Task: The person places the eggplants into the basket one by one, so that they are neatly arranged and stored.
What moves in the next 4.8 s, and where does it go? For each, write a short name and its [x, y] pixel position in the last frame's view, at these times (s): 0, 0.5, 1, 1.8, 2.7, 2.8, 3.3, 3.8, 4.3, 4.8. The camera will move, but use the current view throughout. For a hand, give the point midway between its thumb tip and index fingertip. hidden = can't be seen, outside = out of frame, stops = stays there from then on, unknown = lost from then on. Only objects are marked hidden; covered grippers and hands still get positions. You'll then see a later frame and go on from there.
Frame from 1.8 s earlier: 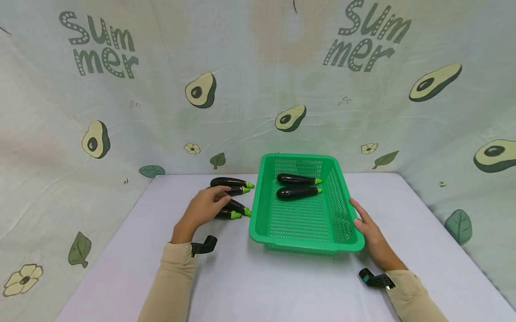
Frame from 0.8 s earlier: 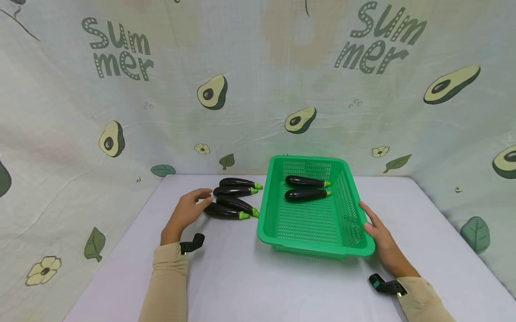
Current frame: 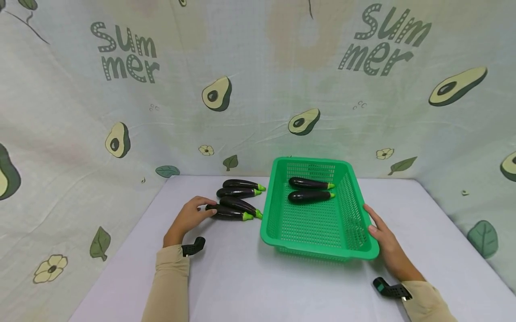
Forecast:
plump dark purple eggplant: [228, 213] [228, 213] [227, 214] [227, 217] [228, 209] [228, 208] [228, 205] [229, 201] [230, 196] [229, 192]
left hand: [216, 210] [217, 211] [216, 213] [216, 216] [216, 213] [216, 211] [216, 210] [220, 208] [221, 206] [223, 202]

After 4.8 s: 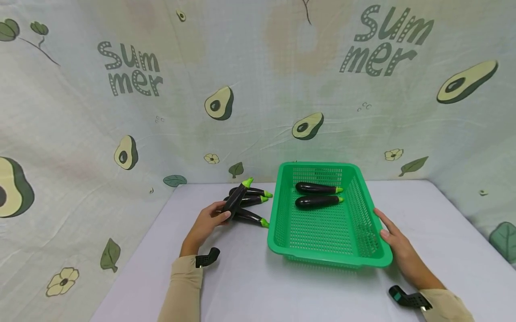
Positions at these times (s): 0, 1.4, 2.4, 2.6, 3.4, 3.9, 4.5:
plump dark purple eggplant: [235, 199] [244, 196] [251, 187] [255, 183] [279, 175] [293, 179] [305, 176]
left hand: [230, 210] [241, 208] [252, 200] [255, 195] [273, 186] [286, 187] [298, 183]

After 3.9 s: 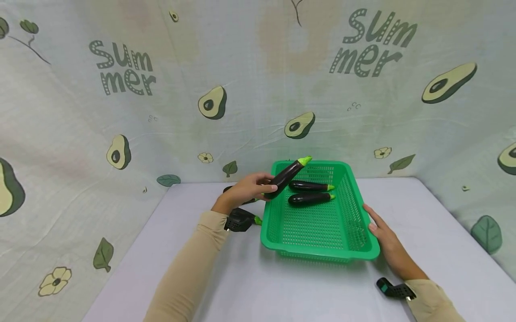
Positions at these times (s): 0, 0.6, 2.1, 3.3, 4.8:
plump dark purple eggplant: [285, 177] [297, 173] [313, 188] [315, 201] [312, 202]
left hand: [278, 184] [290, 181] [306, 192] [309, 202] [309, 201]

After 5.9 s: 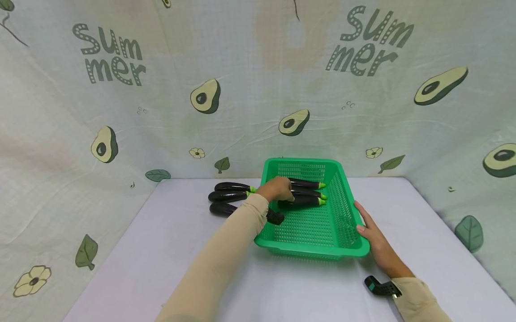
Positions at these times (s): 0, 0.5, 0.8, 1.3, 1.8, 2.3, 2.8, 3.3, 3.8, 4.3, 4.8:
left hand: [295, 198] [293, 183] [280, 184] [246, 189] [236, 190] [223, 191] [223, 198] [223, 202] [223, 205] [223, 208] [222, 210]

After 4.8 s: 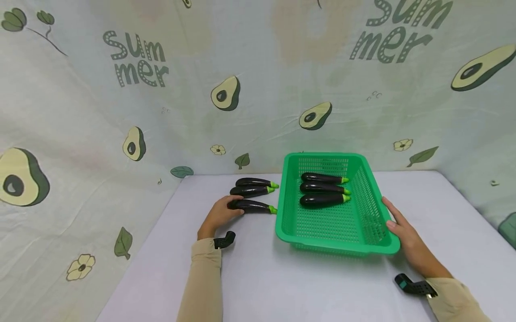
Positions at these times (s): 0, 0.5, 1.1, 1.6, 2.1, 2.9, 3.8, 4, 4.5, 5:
slender dark purple eggplant: [252, 207] [252, 206] [251, 203] [251, 196] [251, 193] [252, 190] [265, 192] [269, 193] [274, 193] [288, 184]
left hand: [243, 206] [242, 205] [242, 203] [242, 198] [243, 196] [244, 194] [256, 193] [259, 193] [264, 192] [276, 181]

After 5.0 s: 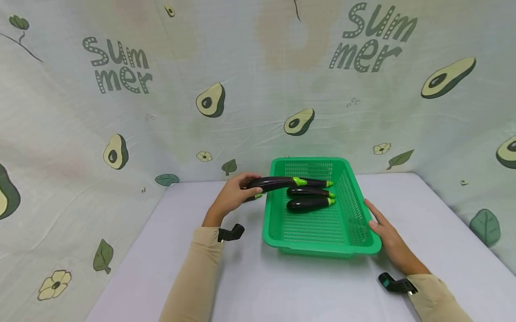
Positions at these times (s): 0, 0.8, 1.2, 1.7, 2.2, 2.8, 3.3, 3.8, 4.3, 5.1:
slender dark purple eggplant: [274, 183] [295, 184] [305, 184] [310, 188] [313, 201] [313, 206] [311, 209] [311, 209] [310, 212] [311, 223]
left hand: [263, 185] [283, 184] [293, 187] [299, 191] [304, 201] [305, 203] [306, 203] [303, 209] [302, 211] [296, 188]

